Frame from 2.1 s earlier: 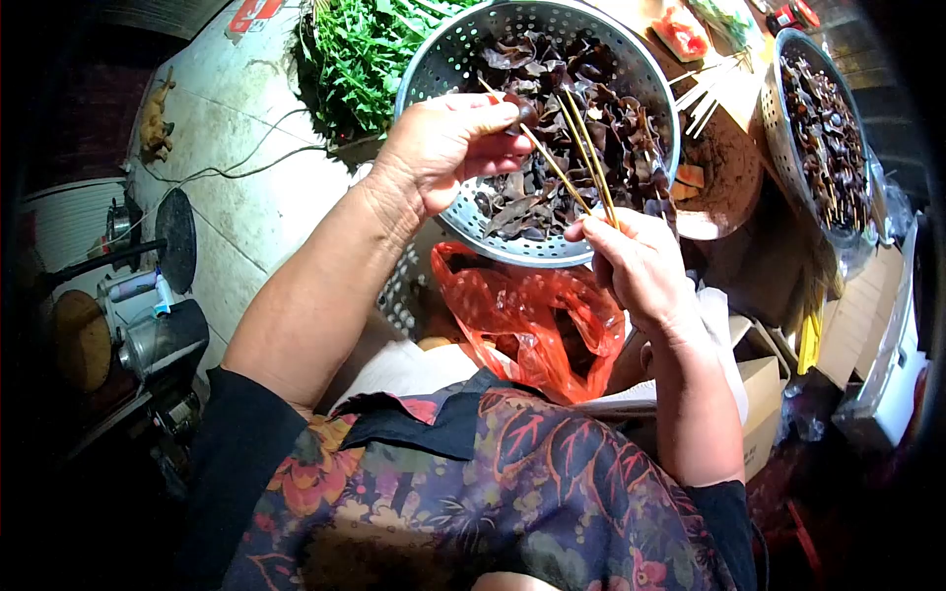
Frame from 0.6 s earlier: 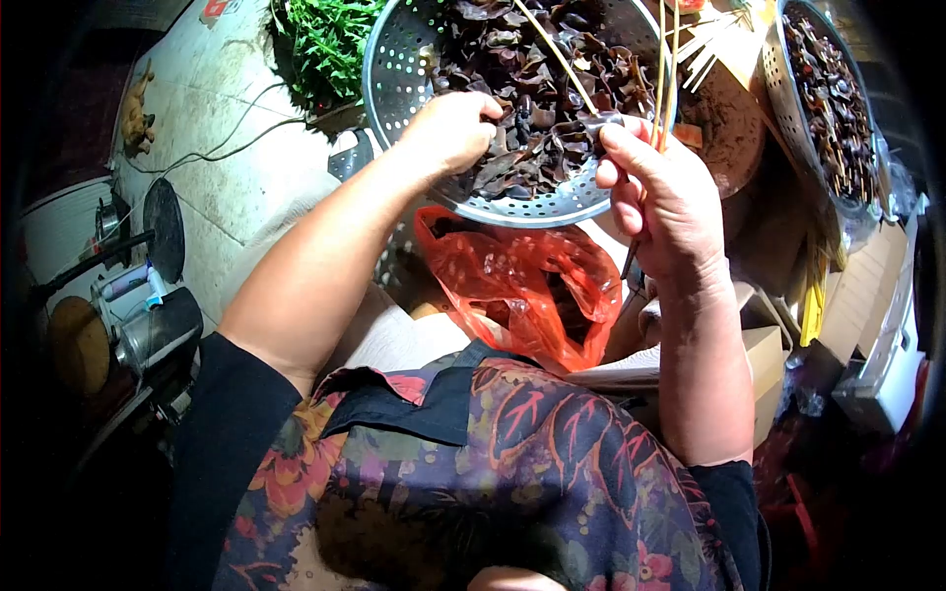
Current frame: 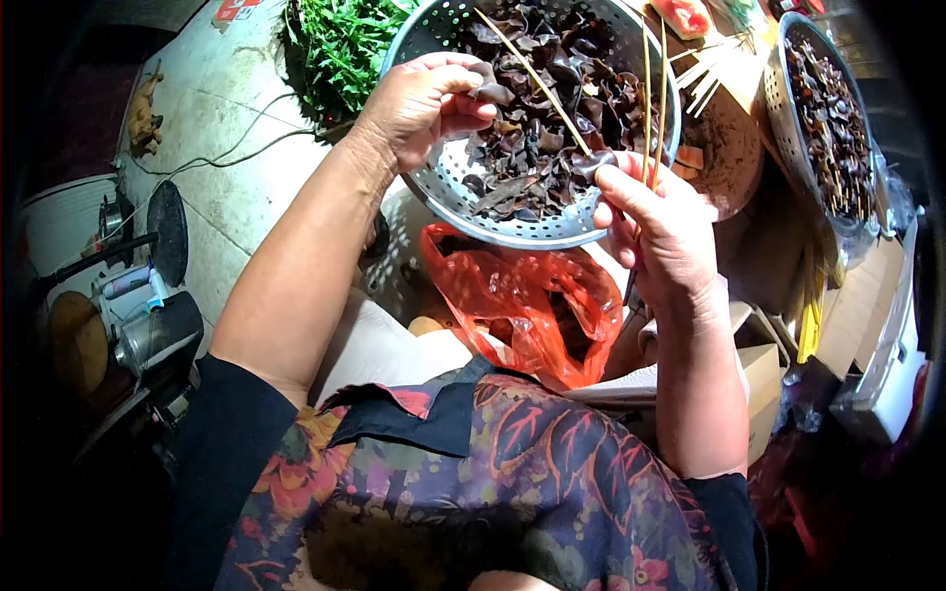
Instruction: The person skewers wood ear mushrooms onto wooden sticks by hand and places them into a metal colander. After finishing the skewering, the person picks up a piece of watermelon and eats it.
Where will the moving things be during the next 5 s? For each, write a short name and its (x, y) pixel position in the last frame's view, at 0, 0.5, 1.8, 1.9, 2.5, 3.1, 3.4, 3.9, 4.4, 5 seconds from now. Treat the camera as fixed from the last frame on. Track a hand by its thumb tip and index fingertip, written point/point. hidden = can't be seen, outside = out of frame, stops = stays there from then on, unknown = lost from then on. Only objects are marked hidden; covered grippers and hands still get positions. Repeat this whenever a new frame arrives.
single wooden skewer: (553, 100) (545, 111) (524, 126) (523, 125) (519, 136) (530, 126) (535, 121) (532, 125) stops
bunch of wooden skewers: (652, 126) (651, 134) (661, 144) (662, 143) (669, 148) (690, 152) (693, 149) (685, 151) (678, 150) (675, 152)
small dark wood ear mushroom: (594, 163) (592, 174) (597, 207) (596, 206) (593, 212) (611, 210) stops
brown wood ear mushroom: (489, 86) (477, 64) (430, 35) (429, 36) (429, 51) (428, 41) (439, 37) (444, 40) (452, 48) (458, 57)
left hand: (477, 78)/(485, 70) (464, 65)/(477, 59) (435, 41)/(432, 14) (433, 40)/(431, 17) (420, 46)/(424, 28) (434, 37)/(418, 20) (438, 39)/(430, 20) (453, 49)/(445, 25) (439, 34)/(457, 27) (436, 44)/(464, 41)
right hand: (605, 168)/(601, 175) (604, 180)/(600, 187) (610, 214)/(602, 212) (607, 214)/(599, 214) (606, 217)/(595, 214) (624, 219)/(614, 214) (628, 219)/(617, 213) (621, 224)/(609, 216) stops

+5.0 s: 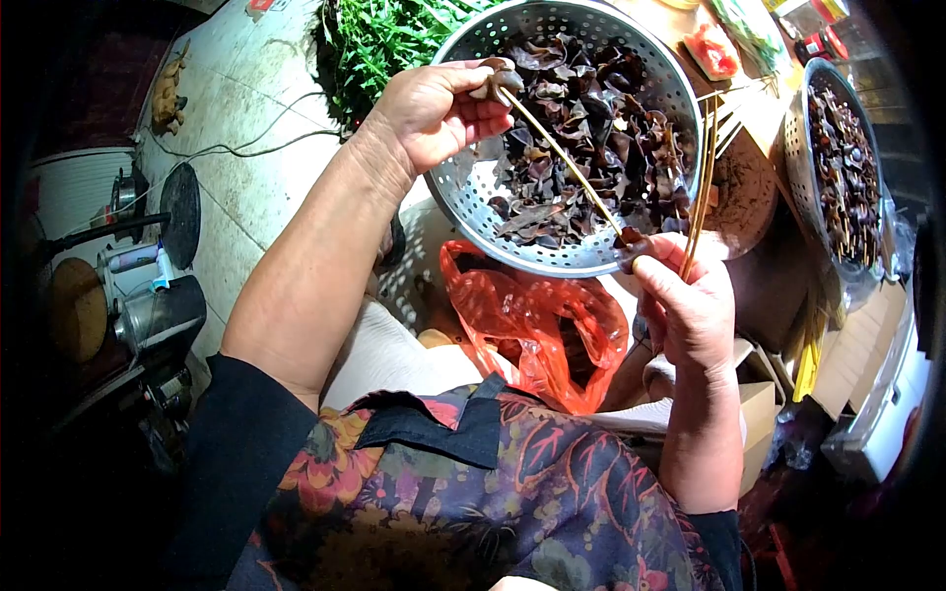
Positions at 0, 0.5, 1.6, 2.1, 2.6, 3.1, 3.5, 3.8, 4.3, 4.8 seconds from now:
single wooden skewer: (569, 165) (569, 169) (586, 176) (614, 149) (618, 146) (638, 147) (638, 151) (609, 202) (609, 177) (607, 189)
bunch of wooden skewers: (701, 199) (692, 201) (676, 194) (704, 189) (706, 186) (721, 190) (714, 191) (647, 183) (689, 191) (685, 188)
small dark wood ear mushroom: (633, 248) (631, 250) (618, 225) (644, 212) (647, 210) (663, 210) (660, 214) (624, 228) hidden hidden
brown wood ear mushroom: (503, 83) (503, 91) (591, 184) (623, 161) (625, 157) (644, 154) (646, 167) (612, 200) hidden hidden
large purplish wood ear mushroom: hidden hidden hidden hidden hidden (558, 161) (537, 146) (558, 153) (637, 219) (623, 223)
left hand: (483, 68)/(509, 68) (494, 88)/(514, 81) (592, 177)/(603, 158) (536, 219)/(545, 189) (530, 173)/(544, 164) (553, 158)/(547, 162) (545, 136)/(543, 133) (551, 147)/(551, 143) (618, 228)/(619, 220) (615, 232)/(614, 241)
right hand: (643, 261)/(632, 258) (643, 260)/(635, 256) (626, 232)/(620, 234) (652, 218)/(646, 215) (657, 217)/(649, 216) (671, 219)/(663, 214) (672, 221)/(665, 220) (631, 245)/(642, 233) (636, 236)/(631, 220) (635, 231)/(630, 224)

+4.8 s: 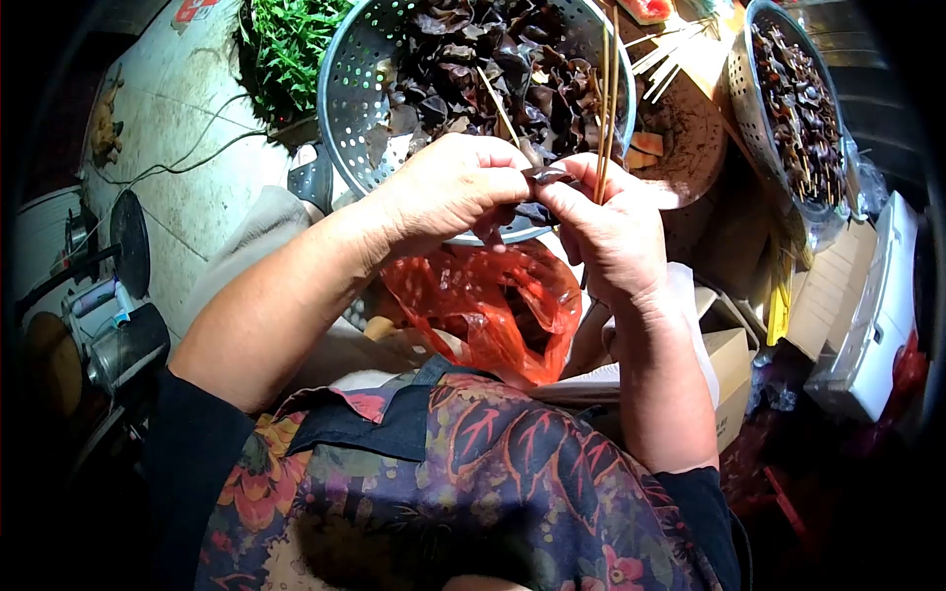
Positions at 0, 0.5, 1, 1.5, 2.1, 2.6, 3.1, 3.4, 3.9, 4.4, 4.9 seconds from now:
single wooden skewer: (516, 143) (519, 139) (526, 144) (546, 144) (534, 148) (509, 137) (524, 144) stops
bunch of wooden skewers: (606, 130) (662, 141) (700, 150) (730, 172) (695, 152) (606, 151) (624, 144) (634, 146) (643, 153) (640, 154) (620, 145)
large purplish wood ear mushroom: (538, 177) (551, 176) (579, 160) (643, 179) (593, 152) (528, 140) (547, 163) (549, 161) (557, 159) (559, 154) (557, 163)
left hand: (530, 189)/(532, 199) (532, 162)/(550, 166) (543, 130)/(553, 143) (642, 133)/(642, 85) (561, 141)/(574, 141) (527, 120)/(530, 104) (547, 178)/(555, 134) (538, 170)/(537, 143) (545, 174)/(560, 155) (543, 172)/(553, 150) (547, 199)/(555, 166)
right hand: (551, 184)/(546, 178) (572, 165)/(567, 158) (632, 141)/(627, 138) (682, 166)/(666, 152) (628, 157)/(610, 143) (543, 179)/(543, 157) (561, 171)/(549, 160) (559, 187)/(562, 168) (564, 185)/(568, 154) (564, 174)/(571, 170) (557, 185)/(560, 184)

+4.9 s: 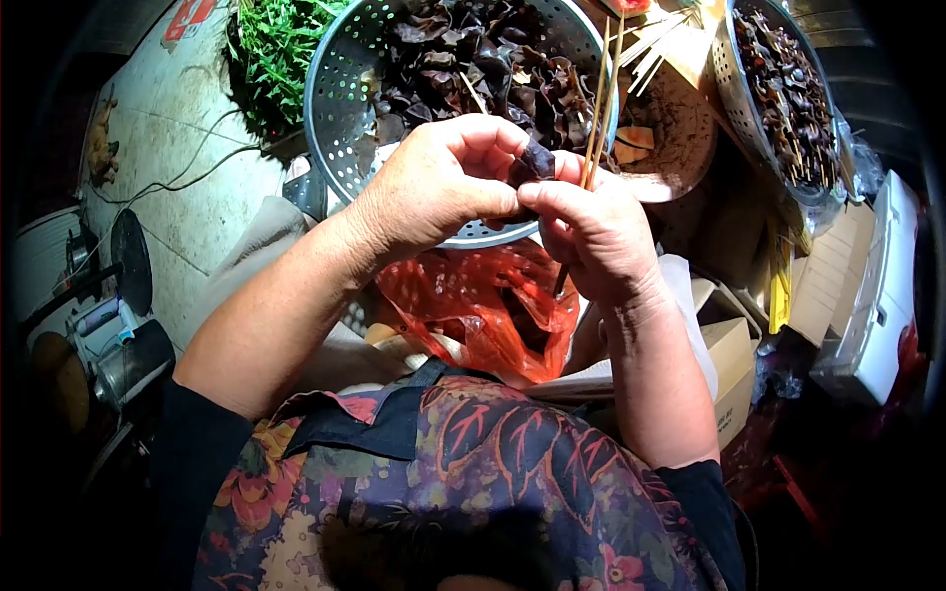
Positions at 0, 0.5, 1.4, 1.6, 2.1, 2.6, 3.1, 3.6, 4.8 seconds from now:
single wooden skewer: (503, 151) (502, 151) (497, 153) (497, 151) (498, 145) (487, 134) (484, 137) (437, 173) (445, 178)
bunch of wooden skewers: (596, 140) (610, 144) (626, 139) (641, 141) (559, 120) (552, 121) (518, 128) (493, 157) (506, 155)
brown wood ear mushroom: hidden hidden hidden hidden (515, 168) (490, 156) (488, 167) (462, 208) (473, 210)
large purplish wood ear mushroom: (534, 163) (519, 151) (506, 157) (487, 147) (402, 89) (378, 89) (400, 101) (372, 82) (392, 95)
left hand: (525, 199)/(533, 166) (507, 172)/(519, 149) (514, 167)/(518, 174) (504, 150)/(513, 150) (403, 89)/(413, 75) (379, 87)/(386, 78) (394, 89)/(400, 83) (367, 71)/(377, 67) (379, 78)/(390, 81)
right hand: (534, 184)/(538, 183) (540, 178)/(542, 170) (529, 173)/(531, 174) (550, 149)/(549, 144) (527, 181)/(528, 163) (511, 180)/(499, 172) (468, 191)/(461, 207) (462, 221)/(437, 242) (473, 226)/(443, 257)

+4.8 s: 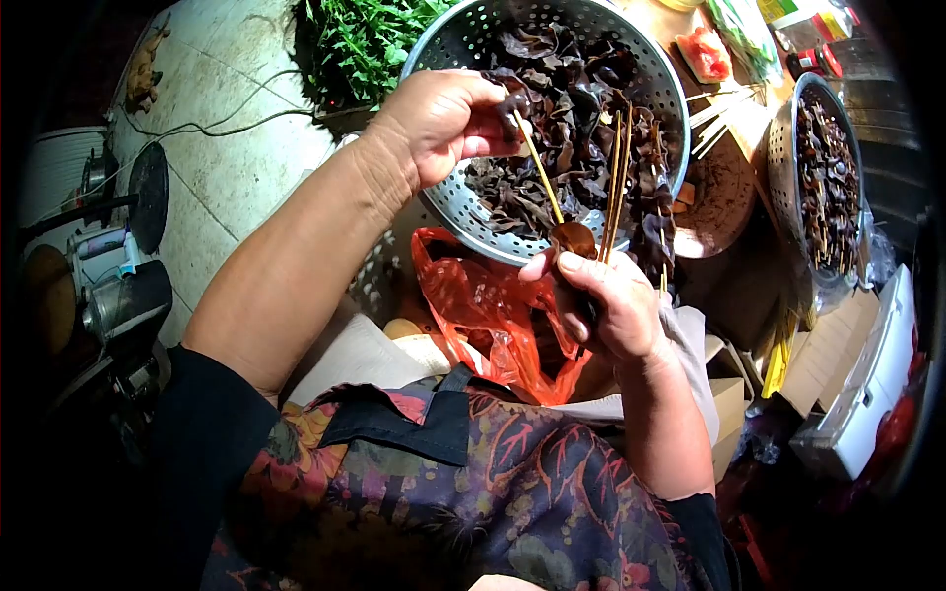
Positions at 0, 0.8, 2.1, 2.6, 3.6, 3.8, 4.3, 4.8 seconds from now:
single wooden skewer: (554, 204) (566, 205) (573, 177) (573, 174) (644, 180) (646, 175) (638, 181) (602, 200)
bunch of wooden skewers: (615, 199) (627, 204) (645, 198) (626, 192) (715, 195) (716, 193) (712, 194) (686, 190)
brown wood ear mushroom: (573, 241) (580, 239) (596, 229) (591, 225) hidden hidden hidden hidden
large purplish wood ear mushroom: (508, 106) (522, 108) (574, 193) (568, 182) (646, 194) (647, 190) (639, 189) (605, 208)
left hand: (501, 86)/(509, 92) (524, 82)/(529, 78) (578, 193)/(582, 171) (582, 183)/(582, 155) (482, 100)/(481, 91) (461, 127)/(467, 112) (471, 132)/(477, 128) (525, 68)/(546, 63)
right hand: (572, 255)/(534, 276) (575, 252)/(545, 270) (597, 234)/(552, 262) (588, 238)/(548, 256) (648, 207)/(635, 204) (647, 207)/(635, 201) (642, 226)/(630, 222) (614, 239)/(605, 237)

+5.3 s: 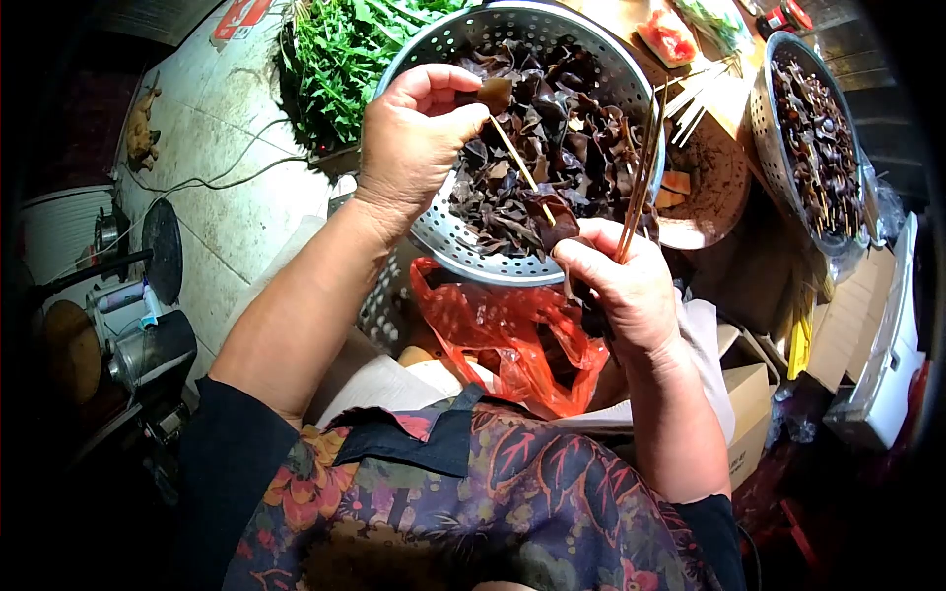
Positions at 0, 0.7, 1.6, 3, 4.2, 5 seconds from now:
single wooden skewer: (548, 214) (549, 216) (550, 221) (546, 226) (553, 211) (582, 201)
bunch of wooden skewers: (640, 185) (653, 191) (653, 192) (643, 191) (651, 189) (675, 190)
large purplish wood ear mushroom: (553, 222) (557, 226) (559, 231) (555, 239) (559, 222) (586, 212)
thin light brown wood ear mushroom: (492, 95) (486, 100) (488, 121) (496, 149) (537, 171) (566, 162)
left hand: (485, 110)/(480, 89) (474, 102)/(477, 84) (487, 126)/(497, 104) (487, 143)/(504, 132) (542, 178)/(528, 139) (423, 161)/(427, 156)
right hand: (565, 249)/(557, 245) (568, 253)/(563, 252) (571, 256)/(565, 255) (570, 265)/(563, 258) (569, 245)/(560, 240) (596, 237)/(584, 230)

